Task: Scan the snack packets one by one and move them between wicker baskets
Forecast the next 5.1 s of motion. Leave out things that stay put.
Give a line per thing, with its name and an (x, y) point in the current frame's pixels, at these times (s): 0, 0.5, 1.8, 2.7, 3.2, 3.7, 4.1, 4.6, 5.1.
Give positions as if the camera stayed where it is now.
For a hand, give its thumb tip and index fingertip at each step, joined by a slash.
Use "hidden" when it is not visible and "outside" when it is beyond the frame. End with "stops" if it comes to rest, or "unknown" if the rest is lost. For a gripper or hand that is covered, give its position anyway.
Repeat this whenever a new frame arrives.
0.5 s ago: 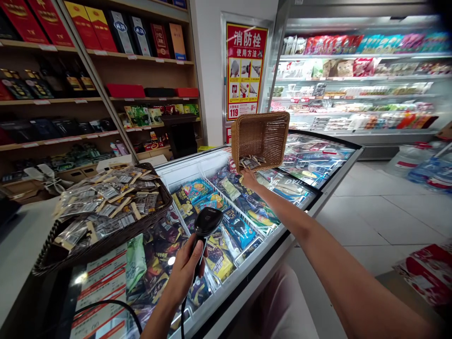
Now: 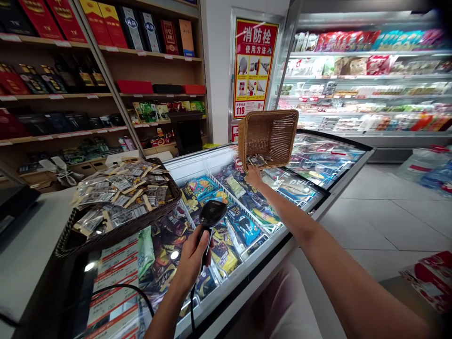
black handheld barcode scanner: (212, 215) (200, 212) (201, 211) (224, 220) (222, 218) (211, 215) (190, 210) (187, 209) (205, 210)
clear snack packet with tan ends: hidden hidden hidden (232, 196) (251, 172) hidden hidden hidden hidden
clear snack packet with tan ends: hidden hidden hidden hidden hidden hidden hidden (168, 181) (222, 178)
left hand: (211, 230)/(212, 244) (200, 227)/(205, 239) (201, 224)/(204, 232) (221, 235)/(220, 247) (220, 234)/(216, 245) (211, 227)/(210, 239) (192, 225)/(196, 234) (188, 226)/(195, 231) (204, 224)/(207, 227)
right hand: (249, 175)/(246, 166) (216, 171)/(211, 166) unknown

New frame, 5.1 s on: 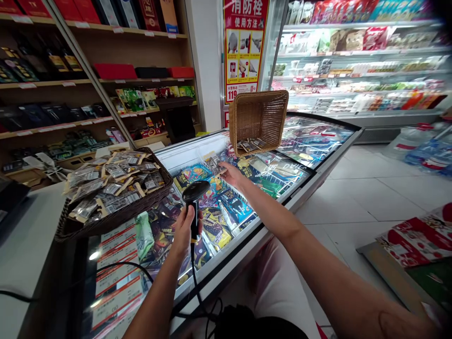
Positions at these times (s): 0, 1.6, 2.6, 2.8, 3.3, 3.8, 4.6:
black handheld barcode scanner: (194, 193) (203, 195) (198, 196) (191, 195) (187, 195) (196, 195) (199, 194)
clear snack packet with tan ends: hidden hidden hidden hidden (125, 161) (196, 162) hidden
left hand: (193, 205)/(198, 209) (205, 208)/(204, 218) (199, 206)/(199, 216) (195, 206)/(195, 216) (190, 205)/(192, 215) (199, 206)/(199, 216) (201, 207)/(200, 215)
right hand: (217, 167)/(221, 164) (237, 153)/(236, 151) (221, 160)/(220, 158) (211, 155)/(209, 155) unknown

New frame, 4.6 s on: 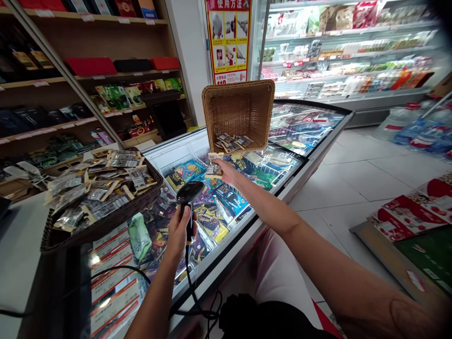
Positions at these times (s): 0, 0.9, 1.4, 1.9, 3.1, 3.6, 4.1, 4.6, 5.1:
clear snack packet with tan ends: hidden (211, 164) (210, 172) (204, 171) hidden hidden hidden hidden hidden
clear snack packet with tan ends: hidden hidden hidden hidden hidden hidden hidden (132, 173) (154, 148)
left hand: (191, 206)/(192, 214) (192, 207)/(192, 214) (199, 209)/(197, 218) (192, 207)/(189, 214) (186, 210)/(189, 218) (186, 211)/(188, 218) (181, 210)/(185, 218) (188, 209)/(189, 220) (187, 208)/(189, 218)

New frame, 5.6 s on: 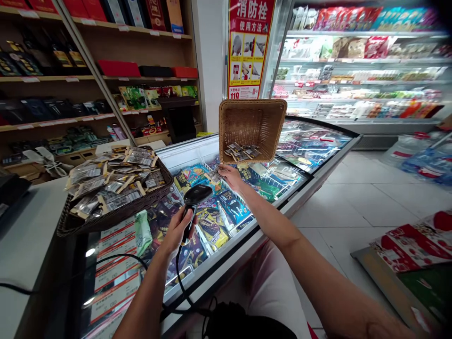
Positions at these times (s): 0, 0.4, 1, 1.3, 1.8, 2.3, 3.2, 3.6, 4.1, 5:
black handheld barcode scanner: (196, 196) (201, 200) (197, 197) (195, 195) (196, 200) (191, 205) (199, 198) (199, 199) (196, 197) (187, 199)
clear snack packet with tan ends: (217, 176) (217, 177) (220, 169) (244, 148) hidden hidden hidden hidden hidden hidden
clear snack packet with tan ends: hidden hidden hidden hidden (118, 183) (122, 179) (217, 179) (217, 178) (228, 166) hidden
right hand: (217, 172)/(218, 167) (217, 172)/(219, 164) (226, 167)/(228, 165) (247, 148)/(250, 145) (176, 162)/(173, 162) (122, 175)/(130, 175) (220, 165)/(220, 167) (220, 165)/(222, 169) (236, 159)/(237, 163) (141, 177)/(151, 177)

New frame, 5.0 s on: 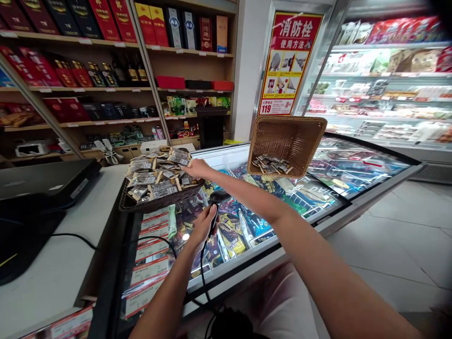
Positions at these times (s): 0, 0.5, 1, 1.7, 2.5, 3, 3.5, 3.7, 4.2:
black handheld barcode scanner: (218, 198) (219, 197) (229, 198) (228, 197) (227, 196) (220, 200) (220, 200) (223, 198) (223, 196)
clear snack packet with tan ends: (182, 168) (185, 167) (244, 179) (243, 181) (272, 153) hidden hidden hidden hidden
clear snack packet with tan ends: hidden hidden hidden hidden hidden hidden (172, 169) (220, 155) (244, 177)
right hand: (180, 172)/(188, 173) (185, 155)/(189, 154) (249, 170)/(249, 172) (248, 171)/(249, 174) (273, 152)/(275, 154) (200, 163)/(202, 161) (175, 172)/(184, 166) (222, 150)/(226, 150) (249, 170)/(253, 174)

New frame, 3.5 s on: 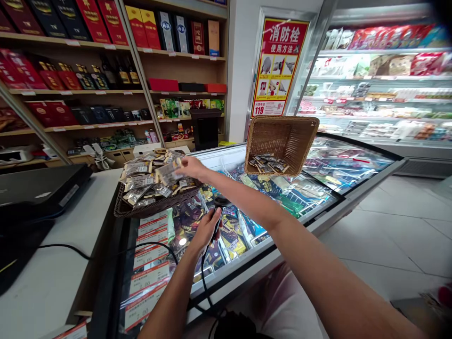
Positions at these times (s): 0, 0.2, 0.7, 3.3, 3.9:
clear snack packet with tan ends: (169, 171) (218, 156) (243, 178) hidden hidden
clear snack packet with tan ends: hidden hidden hidden (176, 163) (245, 179)
right hand: (173, 175)/(182, 169) (220, 151)/(224, 151) (247, 171)/(251, 174) (174, 162)/(184, 162) (251, 168)/(251, 172)

